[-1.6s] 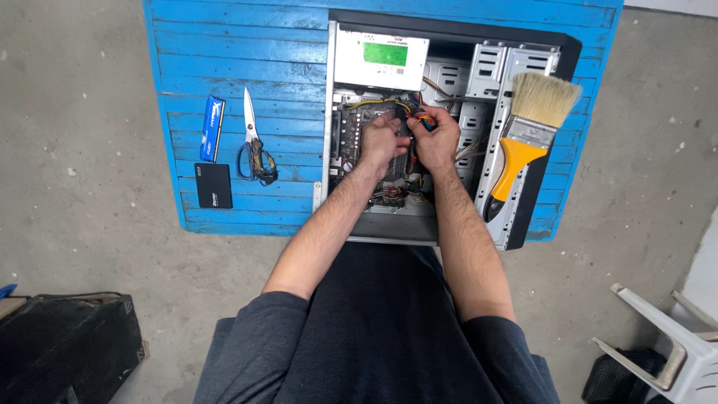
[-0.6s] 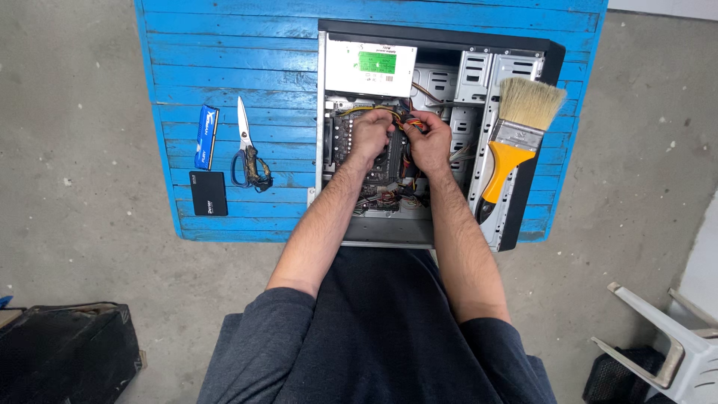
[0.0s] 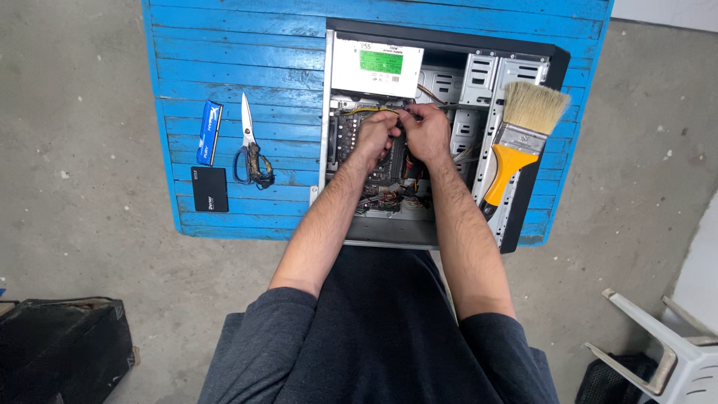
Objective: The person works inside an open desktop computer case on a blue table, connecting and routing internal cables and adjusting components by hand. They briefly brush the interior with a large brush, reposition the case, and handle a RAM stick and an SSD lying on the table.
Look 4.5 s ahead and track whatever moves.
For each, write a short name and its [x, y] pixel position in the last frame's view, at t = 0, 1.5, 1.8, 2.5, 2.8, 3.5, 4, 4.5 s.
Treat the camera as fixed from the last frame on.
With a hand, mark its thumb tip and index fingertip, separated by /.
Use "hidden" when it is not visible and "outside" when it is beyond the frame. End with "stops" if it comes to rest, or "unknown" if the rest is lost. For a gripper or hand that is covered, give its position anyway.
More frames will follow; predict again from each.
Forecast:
multicolored power cable bundle: [405, 118] [408, 122] [404, 122] [400, 117] [397, 116] [393, 109] [400, 120] [402, 122]
right hand: [402, 114]/[408, 111] [400, 128]/[410, 102] [403, 135]/[405, 104] [399, 130]/[398, 113] [397, 123]/[398, 114] [386, 116]/[396, 110] [410, 106]/[415, 95] [411, 114]/[408, 104]

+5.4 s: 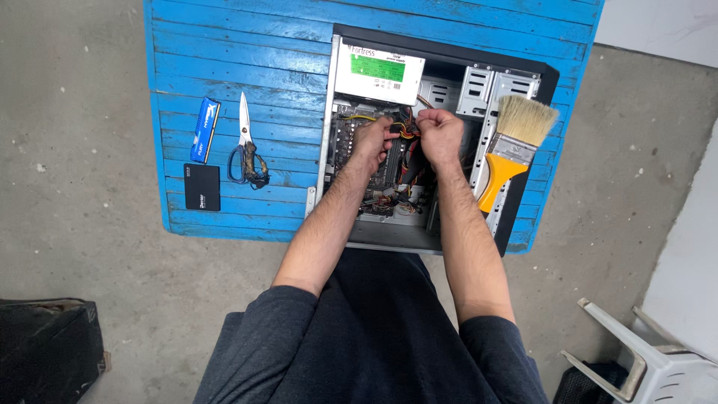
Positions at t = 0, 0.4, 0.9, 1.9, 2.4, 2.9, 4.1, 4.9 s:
left hand: [390, 120]/[391, 127] [388, 118]/[391, 124] [381, 129]/[386, 119] [387, 127]/[387, 124] [390, 127]/[386, 123] [388, 125]/[386, 124] [379, 125]/[382, 119] [376, 126]/[375, 125]
right hand: [421, 117]/[420, 114] [392, 114]/[407, 115] [421, 112]/[416, 117] [398, 144]/[408, 119] [391, 126]/[404, 113] [397, 129]/[403, 114] [395, 135]/[398, 120] [391, 128]/[398, 115]

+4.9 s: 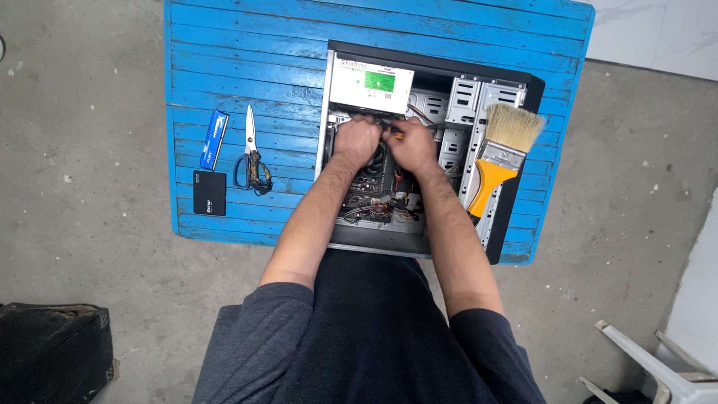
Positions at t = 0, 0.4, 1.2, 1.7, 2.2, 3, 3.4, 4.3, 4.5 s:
multicolored power cable bundle: [394, 132] [398, 133] [404, 134] [403, 134] [399, 133] [410, 133] stops
left hand: [373, 134]/[372, 134] [385, 130]/[379, 126] [390, 128]/[382, 126] [386, 133]/[385, 122] [379, 126]/[379, 126] [371, 136]/[377, 126] [384, 177]/[387, 164] [387, 210]/[385, 204] [392, 215]/[390, 205]
right hand: [386, 135]/[393, 124] [408, 125]/[405, 123] [422, 126]/[425, 122] [394, 138]/[404, 123] [396, 139]/[400, 127] [403, 133]/[410, 127] [418, 137]/[423, 130] [414, 140]/[428, 130] [412, 133]/[418, 130]

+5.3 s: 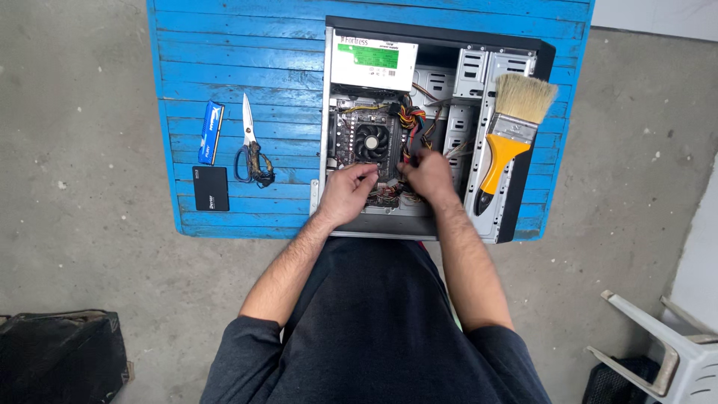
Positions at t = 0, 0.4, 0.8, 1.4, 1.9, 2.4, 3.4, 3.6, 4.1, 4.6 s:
multicolored power cable bundle: [412, 120] [411, 120] [410, 116] [402, 109] [407, 115] stops
right hand: [398, 166]/[414, 158] [396, 165]/[411, 167] [405, 126]/[425, 106] [403, 115]/[407, 108] [404, 155]/[414, 139] [421, 189]/[423, 174] [407, 169]/[418, 158] [406, 163]/[411, 154] [434, 179]/[436, 165] [423, 191]/[427, 173]

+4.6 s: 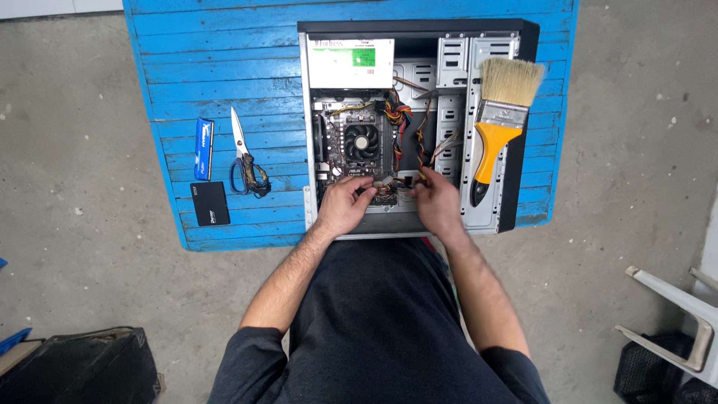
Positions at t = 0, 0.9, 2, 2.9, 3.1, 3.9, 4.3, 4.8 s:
left hand: [372, 191]/[371, 179] [370, 190]/[369, 178] [371, 192]/[369, 180] [370, 185]/[370, 179] [386, 179]/[386, 181] [394, 170]/[374, 179] [388, 172]/[375, 176] [375, 154]/[373, 154]
right hand: [420, 185]/[423, 167] [414, 184]/[413, 172] [394, 161]/[403, 162] [417, 153]/[416, 155] [414, 149]/[415, 150] [395, 149]/[412, 148] [404, 154]/[412, 151] [388, 173]/[398, 175]

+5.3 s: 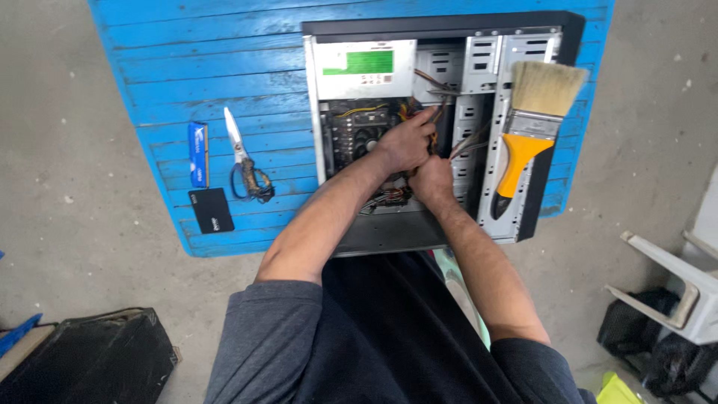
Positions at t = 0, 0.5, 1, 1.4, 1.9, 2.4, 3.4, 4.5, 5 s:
large paintbrush with yellow handle: [532, 134] [532, 134] [533, 155] [434, 266] [442, 203] [452, 154] [415, 158] [537, 190] [521, 190]
multicolored power cable bundle: [413, 114] [413, 108] [421, 132] stops
left hand: [414, 156]/[406, 154] [405, 155]/[397, 153] [420, 232]/[419, 215] [416, 254]/[423, 234] [401, 214]/[391, 184] [342, 175]/[326, 161] [334, 177]/[313, 170] [408, 203]/[385, 176] [392, 215]/[380, 189]
right hand: [413, 169]/[416, 169] [411, 171]/[413, 169] [504, 185]/[533, 186] [470, 299]/[455, 264] [441, 217]/[447, 195] [452, 172]/[459, 154] [415, 173]/[415, 154] [537, 224]/[534, 204] [394, 249]/[389, 223]

